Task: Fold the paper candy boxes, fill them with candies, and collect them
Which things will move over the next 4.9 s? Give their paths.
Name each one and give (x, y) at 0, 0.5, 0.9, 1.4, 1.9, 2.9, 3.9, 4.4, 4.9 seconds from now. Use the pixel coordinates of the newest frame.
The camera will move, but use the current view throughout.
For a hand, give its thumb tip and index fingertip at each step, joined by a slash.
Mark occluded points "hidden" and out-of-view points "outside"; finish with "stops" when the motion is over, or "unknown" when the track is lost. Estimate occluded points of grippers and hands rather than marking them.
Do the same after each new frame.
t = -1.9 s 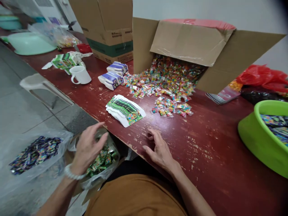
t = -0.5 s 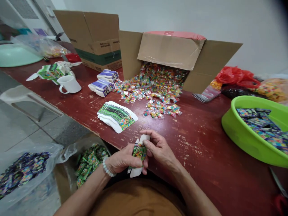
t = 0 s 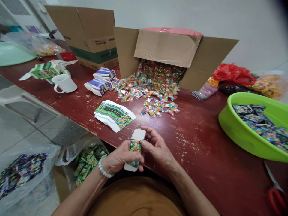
green paper candy box: (135, 151) (140, 138) (143, 144) (140, 154) (137, 152) (137, 145) (114, 185) (129, 151) (131, 150)
colorful wrapped candy: hidden hidden hidden hidden hidden hidden (164, 117) (156, 137) (154, 137)
left hand: (142, 158)/(144, 159) (146, 146)/(144, 138) (142, 144)/(138, 131) (142, 142)/(140, 144) (138, 135)/(146, 136) (137, 130)/(146, 133) (112, 187)/(118, 176) (132, 152)/(134, 146) (133, 151)/(137, 143)
right hand: (141, 142)/(141, 128) (145, 136)/(142, 135) (147, 136)/(148, 131) (145, 140)/(146, 135) (145, 140)/(144, 143) (133, 162)/(138, 131) (165, 120)/(164, 118) (162, 134)/(161, 129) (154, 138)/(157, 137)

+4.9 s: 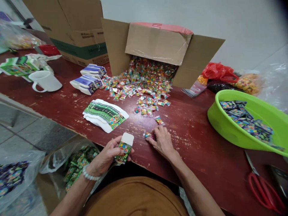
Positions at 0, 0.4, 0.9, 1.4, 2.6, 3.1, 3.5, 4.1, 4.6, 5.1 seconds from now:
green paper candy box: (123, 151) (125, 152) (131, 153) (133, 154) (135, 152) (136, 152) (132, 154) (128, 157) (129, 155) (125, 154)
colorful wrapped candy: (148, 136) (147, 139) (143, 143) (144, 144) (142, 144) hidden hidden hidden hidden hidden
left hand: (126, 152)/(130, 143) (130, 154)/(133, 144) (136, 155)/(140, 146) (138, 156)/(140, 149) (139, 155)/(143, 148) (141, 156)/(144, 146) (134, 139)/(140, 142) (131, 139)/(136, 140) (130, 137)/(138, 133) (126, 135)/(133, 134)
right hand: (148, 137)/(151, 136) (146, 140)/(148, 136) (146, 140)/(145, 133) (146, 137)/(147, 132) (142, 138)/(143, 131) (140, 145)/(140, 135) (139, 144)/(137, 138) (133, 146)/(131, 147) (131, 144)/(134, 145) (123, 167)/(126, 138)

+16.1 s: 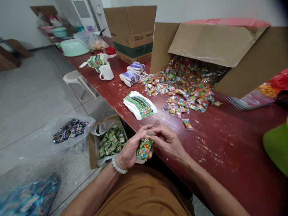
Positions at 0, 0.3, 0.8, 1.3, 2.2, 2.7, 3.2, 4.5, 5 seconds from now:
green paper candy box: (144, 149) (144, 147) (147, 147) (147, 149) (130, 165) (142, 147) (145, 140) (137, 143) (140, 143)
colorful wrapped candy: (187, 124) (187, 124) (187, 124) (187, 124) (185, 121) (151, 139) hidden hidden hidden
left hand: (147, 131)/(153, 126) (144, 126)/(154, 126) (147, 127)/(158, 127) (148, 128)/(157, 129) (131, 164)/(133, 155) (144, 151)/(147, 143) (153, 147)/(149, 139) (138, 126)/(149, 126) (139, 126)/(147, 128)
right hand: (151, 137)/(148, 132) (151, 137)/(149, 139) (152, 134)/(153, 139) (151, 136)/(154, 143) (184, 122)/(186, 123) (153, 136)/(148, 137) (154, 130)/(154, 128) (141, 132)/(143, 135) (143, 150)/(138, 130)

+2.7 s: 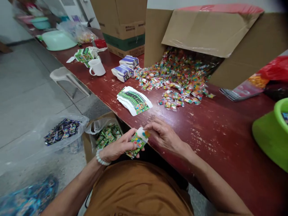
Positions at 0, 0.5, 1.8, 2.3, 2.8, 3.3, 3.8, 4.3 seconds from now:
green paper candy box: (137, 143) (140, 135) (132, 140) (136, 139) hidden hidden hidden hidden
green paper candy box: hidden hidden hidden hidden hidden (139, 105) (138, 108) (143, 144)
left hand: (140, 147)/(143, 138) (149, 142)/(145, 134) (133, 122)/(144, 121) (133, 122)/(142, 123) (108, 122)/(106, 114) (140, 111)/(136, 105) (140, 108)/(137, 106) (141, 153)/(153, 149)
right hand: (148, 131)/(143, 133) (148, 125)/(149, 123) (136, 128)/(137, 131) (139, 146)/(132, 126) (142, 135)/(144, 123) (145, 133)/(142, 127) (146, 131)/(145, 124) (150, 127)/(148, 124)

